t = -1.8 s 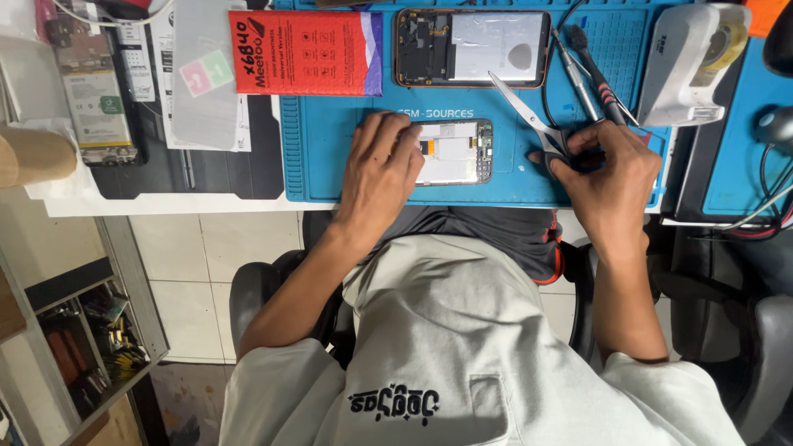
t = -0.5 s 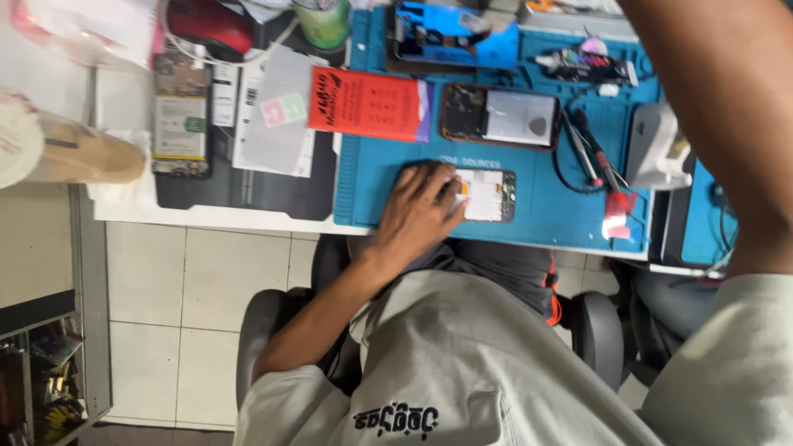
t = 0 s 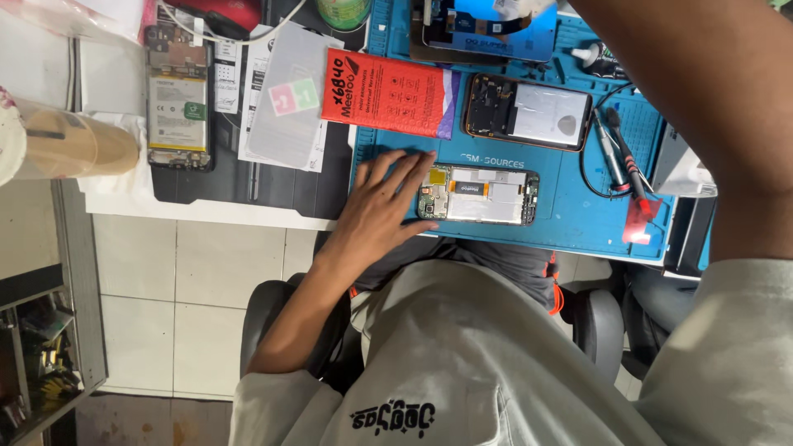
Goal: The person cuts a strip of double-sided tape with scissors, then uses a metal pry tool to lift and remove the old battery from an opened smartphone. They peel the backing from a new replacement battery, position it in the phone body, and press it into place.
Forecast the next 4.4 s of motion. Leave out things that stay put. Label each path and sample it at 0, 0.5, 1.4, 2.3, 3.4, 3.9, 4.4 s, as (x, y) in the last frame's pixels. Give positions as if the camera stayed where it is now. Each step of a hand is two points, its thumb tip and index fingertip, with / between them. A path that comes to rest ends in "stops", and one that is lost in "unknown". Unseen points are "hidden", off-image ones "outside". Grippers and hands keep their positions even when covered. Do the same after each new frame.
opened smartphone with exposed circuit board: (477, 195) (489, 193) (543, 207) (473, 167) (498, 165) (494, 166) (513, 182)
black and red brush: (627, 159) (627, 159) (627, 159) hidden (636, 132) (660, 157) (660, 157)
white tape backing strip: (482, 212) (493, 213) (589, 237) (463, 183) (481, 169) (475, 161) (497, 200)
short white tape backing strip: (473, 176) (480, 175) hidden (472, 159) (507, 167) (492, 157) (518, 171)
left hand: (439, 230)/(431, 155) (445, 231)/(444, 148) (468, 226)/(503, 126) (395, 129)/(467, 110) (505, 186)/(501, 129) (481, 176)/(483, 121) (434, 145)/(511, 117)

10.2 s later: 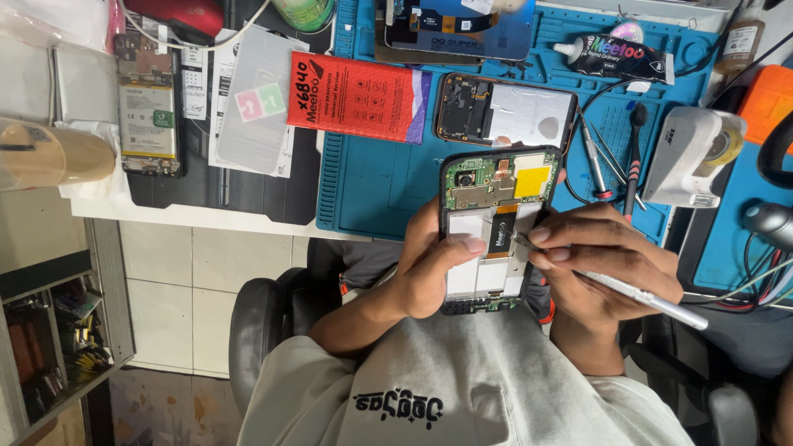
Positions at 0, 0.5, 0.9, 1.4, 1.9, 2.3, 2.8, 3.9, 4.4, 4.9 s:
opened smartphone with exposed circuit board: (494, 230) (494, 231) (493, 232) (494, 233) (487, 211) (483, 201) (400, 154) (423, 157) (455, 194) (455, 207)
silver metal blade tool: (606, 280) (606, 283) (605, 282) (607, 281) (702, 290) (551, 254) (514, 306) (629, 29) (657, 189) (539, 291)
white tape backing strip: (463, 254) (464, 254) (462, 255) (463, 257) (464, 243) (468, 240) (442, 264) (579, 43) (566, 61) (566, 61)
short white tape backing strip: (528, 216) (529, 217) (527, 218) (527, 220) (511, 204) (467, 169) (422, 133) (449, 140) (490, 187) (487, 196)
left hand: (474, 244)/(508, 163) (475, 247)/(504, 158) (473, 246)/(504, 160) (472, 251)/(495, 206) (434, 226)/(489, 147) (435, 220)/(481, 148) (330, 139)/(389, 84) (365, 132)/(425, 88) (444, 188)/(478, 137) (481, 208)/(481, 180)
right hand: (531, 249)/(563, 249) (533, 251)/(566, 249) (532, 253)/(563, 249) (532, 252)/(558, 247) (614, 269)/(613, 252) (489, 220)/(496, 201) (498, 289)/(491, 277) (618, 44)/(631, 12) (636, 203)/(618, 197) (508, 267)/(535, 258)

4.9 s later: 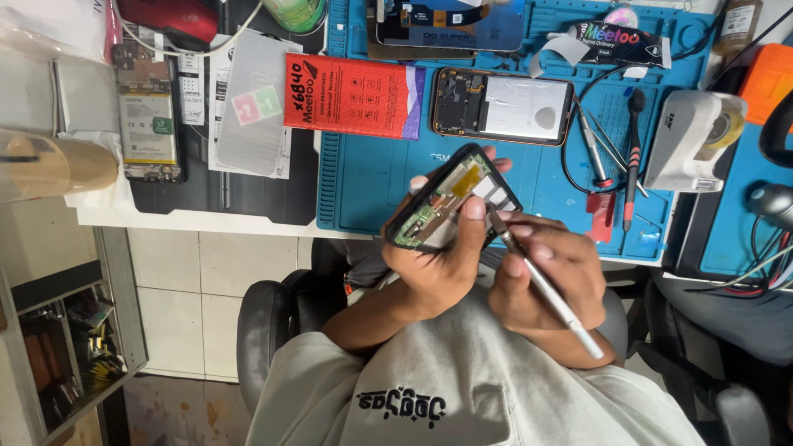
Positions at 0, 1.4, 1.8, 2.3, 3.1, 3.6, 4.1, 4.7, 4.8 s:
silver metal blade tool: (543, 282) (511, 276) (509, 274) (508, 271) stops
short white tape backing strip: (486, 188) (471, 174) stops
left hand: (480, 201)/(480, 173) (404, 275)/(395, 144) (404, 271)/(398, 138) (407, 269)/(413, 138) stops
right hand: (510, 260)/(538, 250) (466, 233)/(488, 233) (464, 232)/(486, 231) stops

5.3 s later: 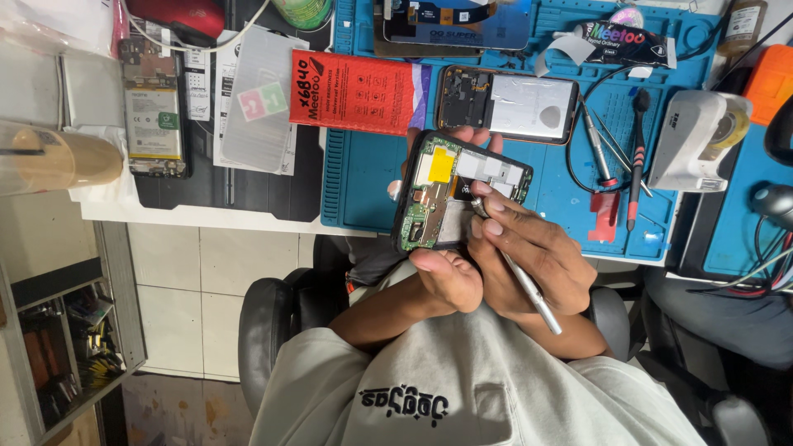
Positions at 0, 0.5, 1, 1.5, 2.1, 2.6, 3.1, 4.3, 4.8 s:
opened smartphone with exposed circuit board: (460, 195) (451, 192) (440, 192) (443, 193) (448, 195) (451, 193) stops
silver metal blade tool: (514, 264) (548, 260) (553, 265) (548, 257) (553, 255) (556, 244) stops
left hand: (411, 262)/(420, 136) (423, 239)/(422, 135) (458, 173)/(465, 147) (456, 178)/(462, 144) (449, 184)/(459, 142) (448, 186)/(461, 143) (446, 185)/(454, 137) (449, 188)/(456, 136) (453, 189)/(454, 134)
right hand: (470, 224)/(492, 223) (504, 217)/(524, 217) (500, 242)/(525, 227) (494, 240)/(522, 223) (496, 234)/(526, 218) (504, 220)/(530, 214) (502, 222)/(526, 211) (503, 217)/(529, 212) (505, 215)/(529, 209)

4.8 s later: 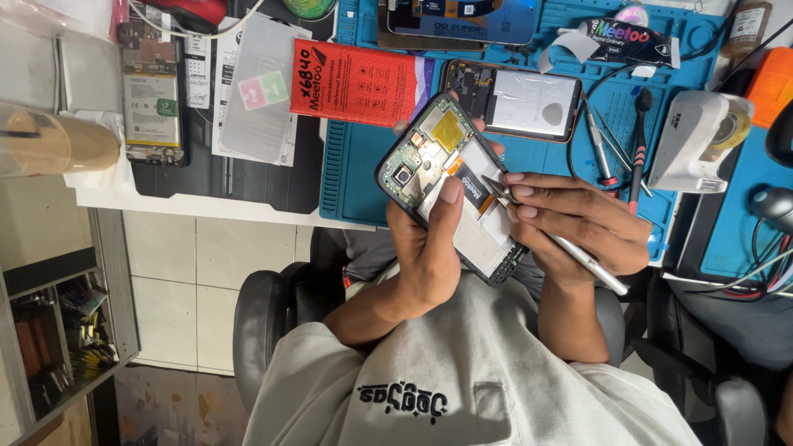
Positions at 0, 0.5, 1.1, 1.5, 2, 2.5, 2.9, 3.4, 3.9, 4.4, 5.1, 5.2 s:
opened smartphone with exposed circuit board: (456, 188) (459, 189) (458, 190) (449, 189) (459, 170) (452, 158) (443, 209) (456, 232) stops
silver metal blade tool: (555, 237) (556, 236) (561, 227) (522, 219) (603, 90) (716, 202) (569, 282) (551, 279) (549, 277) (544, 266) stops
short white tape backing strip: (482, 162) (483, 162) (484, 167) (479, 167) (601, 42) (570, 52) stops
left hand: (453, 184)/(456, 129) (471, 188)/(470, 140) (453, 191)/(464, 137) (447, 182)/(458, 137) (414, 133)/(466, 99) (370, 141)/(459, 91) (388, 251)/(386, 108) (424, 340)/(374, 186) (423, 337)/(373, 187) (440, 335)/(387, 172) (436, 332)/(384, 183) (447, 330)/(384, 188)
right hand: (504, 211)/(529, 206) (504, 211)/(532, 202) (537, 171)/(522, 161) (497, 162)/(504, 155) (626, 70)/(616, 50) (670, 145)/(635, 110) (546, 293)/(540, 231) (493, 243)/(519, 228) (494, 246)/(518, 232) (502, 230)/(528, 217) stops

